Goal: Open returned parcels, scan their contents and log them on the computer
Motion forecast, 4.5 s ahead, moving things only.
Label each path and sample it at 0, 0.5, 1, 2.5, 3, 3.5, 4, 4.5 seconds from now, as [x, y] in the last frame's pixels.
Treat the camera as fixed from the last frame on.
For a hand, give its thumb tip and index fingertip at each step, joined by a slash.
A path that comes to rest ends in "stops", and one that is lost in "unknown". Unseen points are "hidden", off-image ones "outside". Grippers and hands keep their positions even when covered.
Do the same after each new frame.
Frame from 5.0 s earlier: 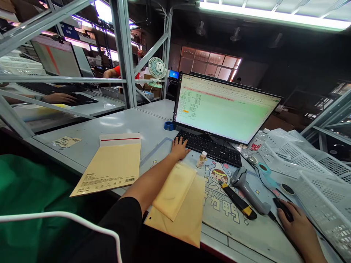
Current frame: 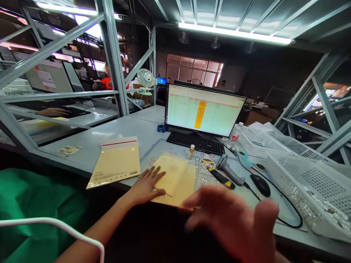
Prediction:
yellow envelope with red strip: [117, 161] [117, 161] [117, 161] [117, 161] [119, 165] [97, 233] outside outside
yellow Beauty pouch: [182, 189] [182, 189] [182, 189] [182, 201] [187, 174] [195, 137] outside outside
small pale yellow packet: [169, 173] [169, 173] [169, 173] [163, 176] stops
left hand: [165, 193]/[164, 173] [165, 198]/[165, 176] [157, 196]/[162, 180] [156, 183]/[159, 171] [121, 151]/[114, 150] [109, 227]/[93, 218] outside outside

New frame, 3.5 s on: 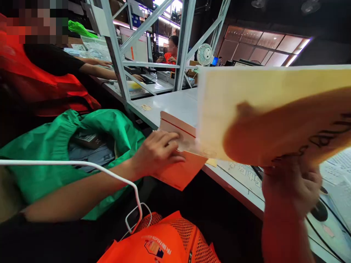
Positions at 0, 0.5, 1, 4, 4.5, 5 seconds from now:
yellow envelope with red strip: [180, 157] [183, 215] [163, 223] [184, 216] [189, 205] [185, 207]
yellow Beauty pouch: [271, 117] [206, 197] [194, 217] hidden [181, 201] [179, 201]
left hand: [184, 158]/[175, 149] [186, 215]/[180, 197] [159, 216]/[161, 210] [175, 213]/[181, 193] [177, 204]/[178, 188] [173, 202]/[173, 185]
right hand: [278, 153]/[283, 147] [224, 206]/[217, 201] [212, 222]/[210, 223] unknown

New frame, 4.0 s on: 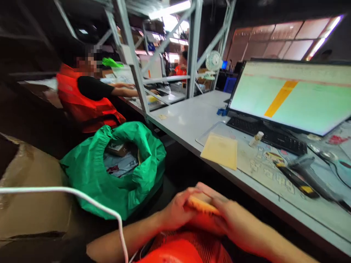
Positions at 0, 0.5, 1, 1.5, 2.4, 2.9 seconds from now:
yellow envelope with red strip: [206, 218] [210, 207] [205, 208] [197, 203] [193, 200] [194, 201]
left hand: [196, 214]/[201, 193] [197, 205]/[197, 188] [193, 203]/[192, 186] [192, 192]/[191, 190] [189, 184]/[187, 174] [192, 183]/[189, 176]

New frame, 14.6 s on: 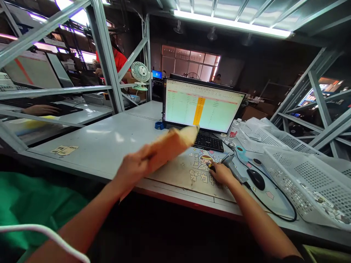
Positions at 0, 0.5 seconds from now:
yellow and black utility knife: [212, 168] [186, 162]
left hand: [151, 155]/[155, 148] [149, 139]/[152, 141]
right hand: [210, 168]/[211, 162] [185, 167]/[178, 158]

